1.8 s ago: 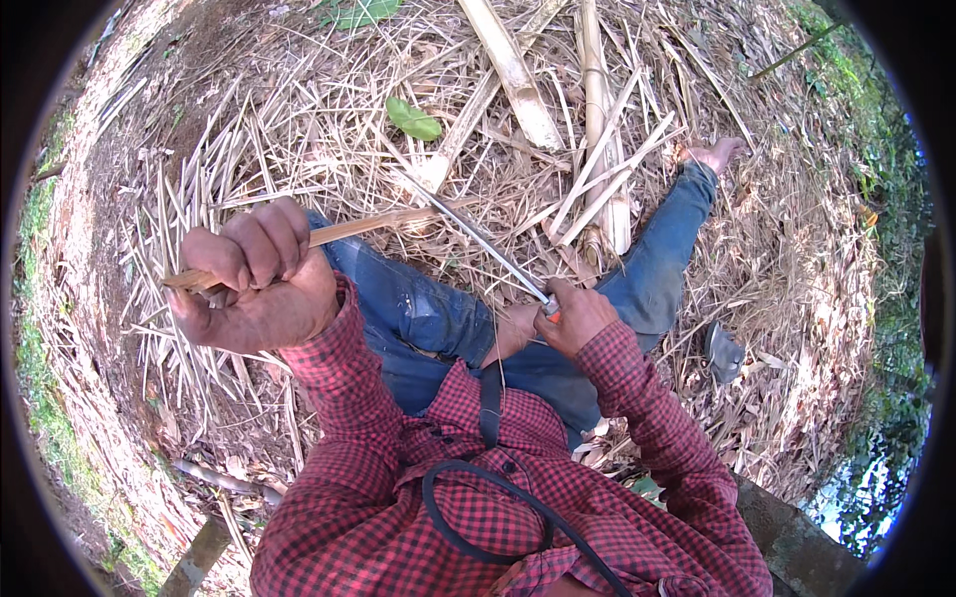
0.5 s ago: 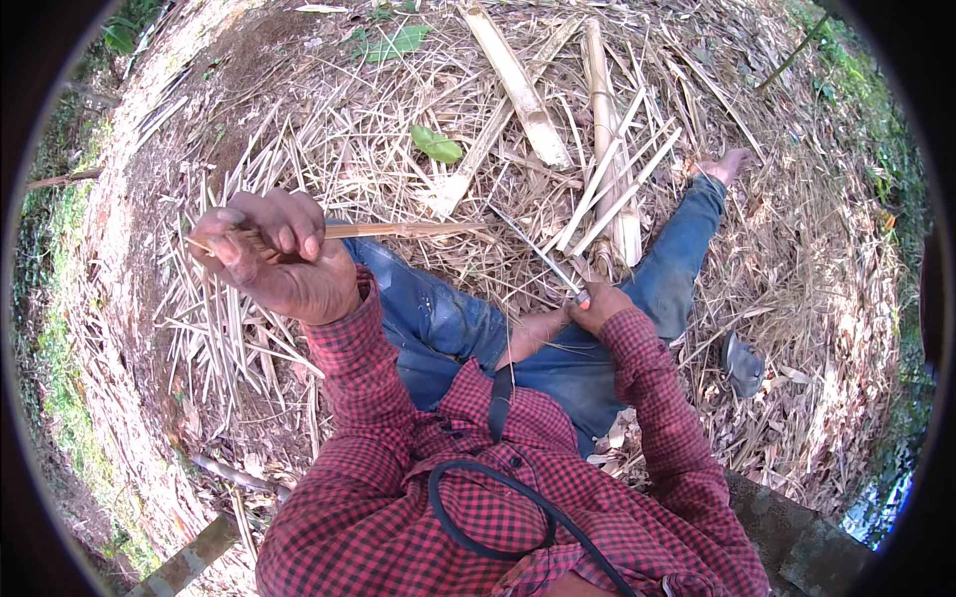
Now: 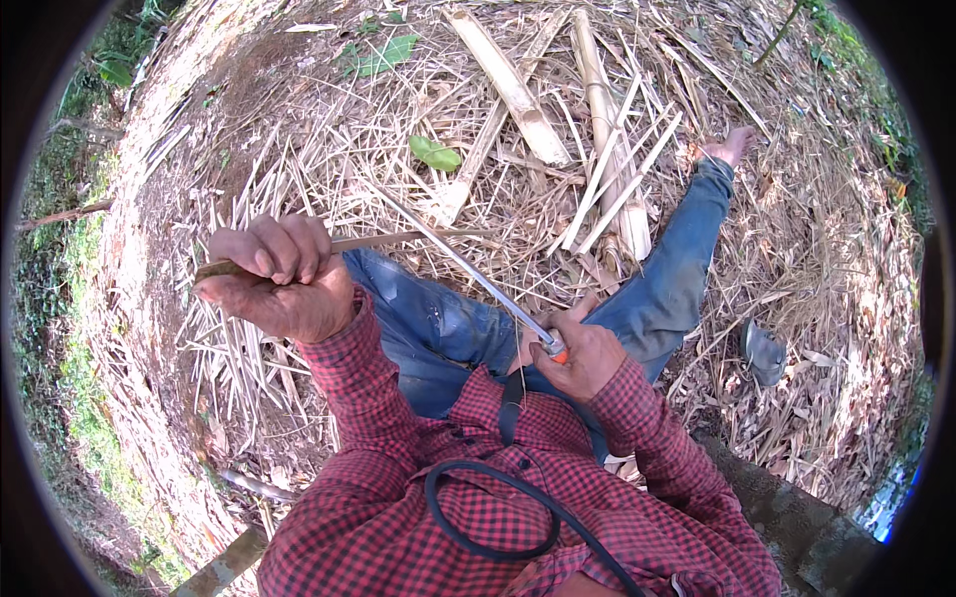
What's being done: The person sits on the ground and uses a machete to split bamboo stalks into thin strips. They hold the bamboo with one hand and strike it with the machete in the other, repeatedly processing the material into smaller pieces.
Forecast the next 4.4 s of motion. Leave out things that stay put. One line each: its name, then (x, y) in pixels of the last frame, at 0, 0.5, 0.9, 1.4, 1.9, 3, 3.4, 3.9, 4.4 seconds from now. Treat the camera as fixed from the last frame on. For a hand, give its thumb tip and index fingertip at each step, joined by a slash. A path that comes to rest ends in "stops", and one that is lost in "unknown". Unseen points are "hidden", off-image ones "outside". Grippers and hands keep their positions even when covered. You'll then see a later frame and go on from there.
machete with orange handle: (478, 279) (530, 263) (532, 263) (576, 243) (636, 127) (504, 267) (533, 193) (602, 68) (634, 66)
thin bamboo strip: (358, 242) (368, 210) (395, 123) (491, 44) (586, 187) (565, 148) (529, 153) (507, 218) (507, 263)
left hand: (193, 296)/(258, 266) (194, 227)/(255, 200) (440, 185)/(438, 163) (466, 145)/(488, 149) (551, 255)/(567, 254) (516, 284)/(519, 307) (485, 282)/(493, 316) (442, 341)/(444, 372) (427, 376)/(438, 409)
right hand: (538, 350)/(553, 329) (561, 322)/(578, 316) (560, 321)/(578, 317) (584, 304)/(593, 305) (574, 193)/(594, 187) (606, 273)/(600, 256) (631, 206)/(631, 185) (659, 144)/(665, 120) (680, 142)/(684, 118)

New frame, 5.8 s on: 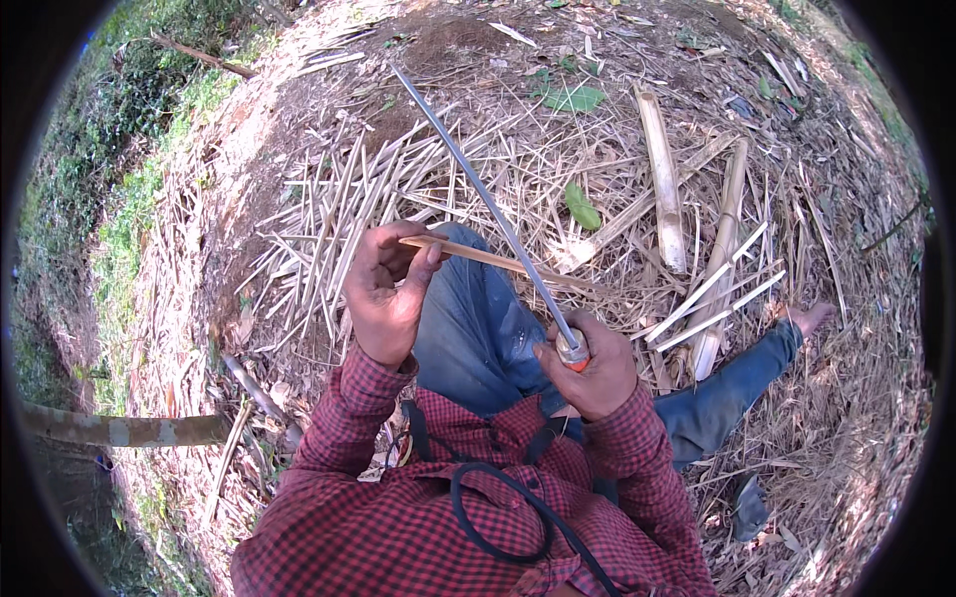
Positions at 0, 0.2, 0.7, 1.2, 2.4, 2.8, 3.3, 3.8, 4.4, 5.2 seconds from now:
machete with orange handle: (500, 224) (463, 234) (501, 257) (572, 277) (533, 299) (561, 324) (587, 334) (576, 332) (636, 336) (602, 320)
thin bamboo strip: (515, 266) (518, 268) (539, 268) (543, 254) (510, 268) (516, 267) (533, 279) (536, 279) (537, 275) (528, 278)
left hand: (428, 249)/(424, 220) (426, 254)/(425, 231) (420, 244)/(416, 229) (427, 216)/(419, 204) (383, 255)/(386, 240) (369, 237)/(382, 245) (370, 252)/(388, 279) (367, 249)/(386, 285) (374, 240)/(387, 276) (353, 213)/(394, 238)
right hand: (540, 352)/(557, 332) (513, 349)/(535, 327) (558, 355)/(572, 339) (593, 353)/(607, 341) (578, 381)/(595, 366) (592, 402)/(608, 386) (613, 407)/(627, 395) (618, 409)/(631, 398) (645, 396)/(657, 389) (622, 402)/(636, 399)

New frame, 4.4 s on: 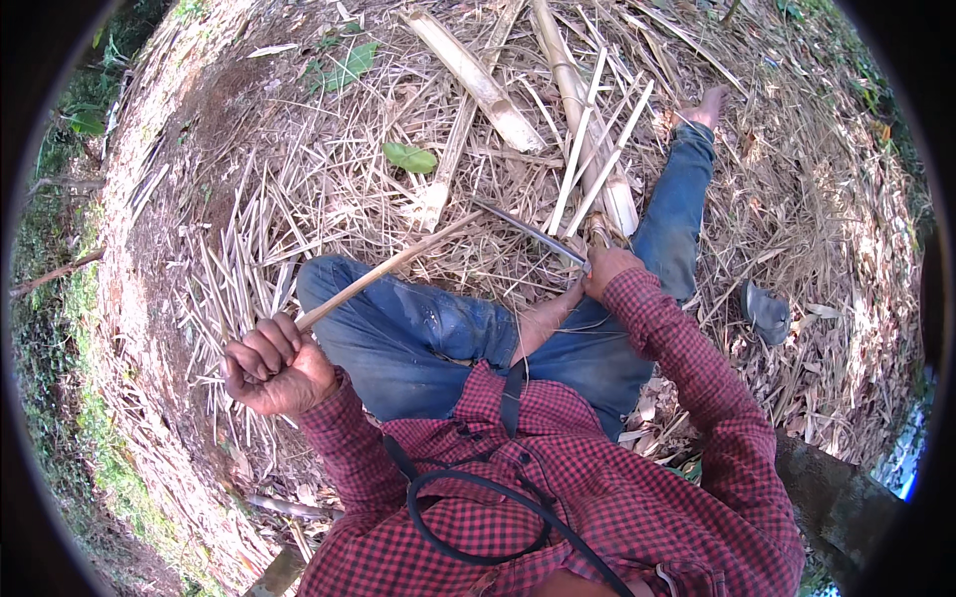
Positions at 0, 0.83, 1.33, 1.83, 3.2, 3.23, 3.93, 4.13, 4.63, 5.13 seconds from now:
machete with orange handle: (538, 237) (490, 250) (467, 300) (478, 296) (549, 265) (550, 265) (550, 265) (563, 255) (620, 236) (654, 235)
thin bamboo strip: (378, 272) (365, 285) (390, 285) (397, 283) (349, 277) (332, 273) hidden hidden hidden hidden
wide split bamboo piece: (475, 79) (475, 79) (475, 79) (475, 79) (475, 79) (475, 79) (475, 79) (475, 79) (471, 77) (429, 96)
left hand: (221, 364)/(257, 379) (187, 362)/(230, 351) (197, 364)/(248, 361) (201, 372)/(256, 369) (368, 265)/(375, 255) (373, 257)/(384, 255) (249, 272)/(231, 265) (409, 201)/(399, 192) (504, 136)/(497, 132) (526, 182)/(521, 185)
right hand: (585, 287)/(594, 271) (564, 311)/(577, 298) (556, 358)/(558, 335) (564, 348)/(571, 328) (595, 315)/(606, 302) (598, 316)/(608, 302) (590, 315)/(602, 305) (599, 312)/(604, 311) (629, 301)/(630, 299) (651, 293)/(649, 292)

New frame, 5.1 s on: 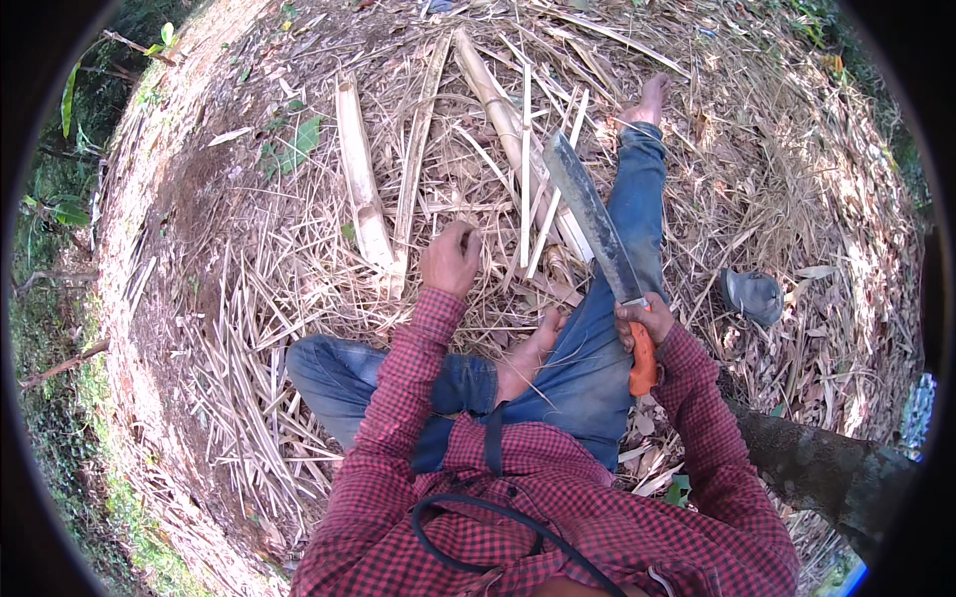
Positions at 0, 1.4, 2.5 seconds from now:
machete with orange handle: (609, 254) (403, 271) (453, 253)
thin pale bamboo strip: (526, 167) (337, 315) (341, 298)
left hand: (473, 233)/(470, 236) (295, 338)/(275, 320) (275, 341)/(259, 323)
right hand: (618, 312)/(618, 311) (491, 354)/(500, 327) (510, 301)/(516, 282)

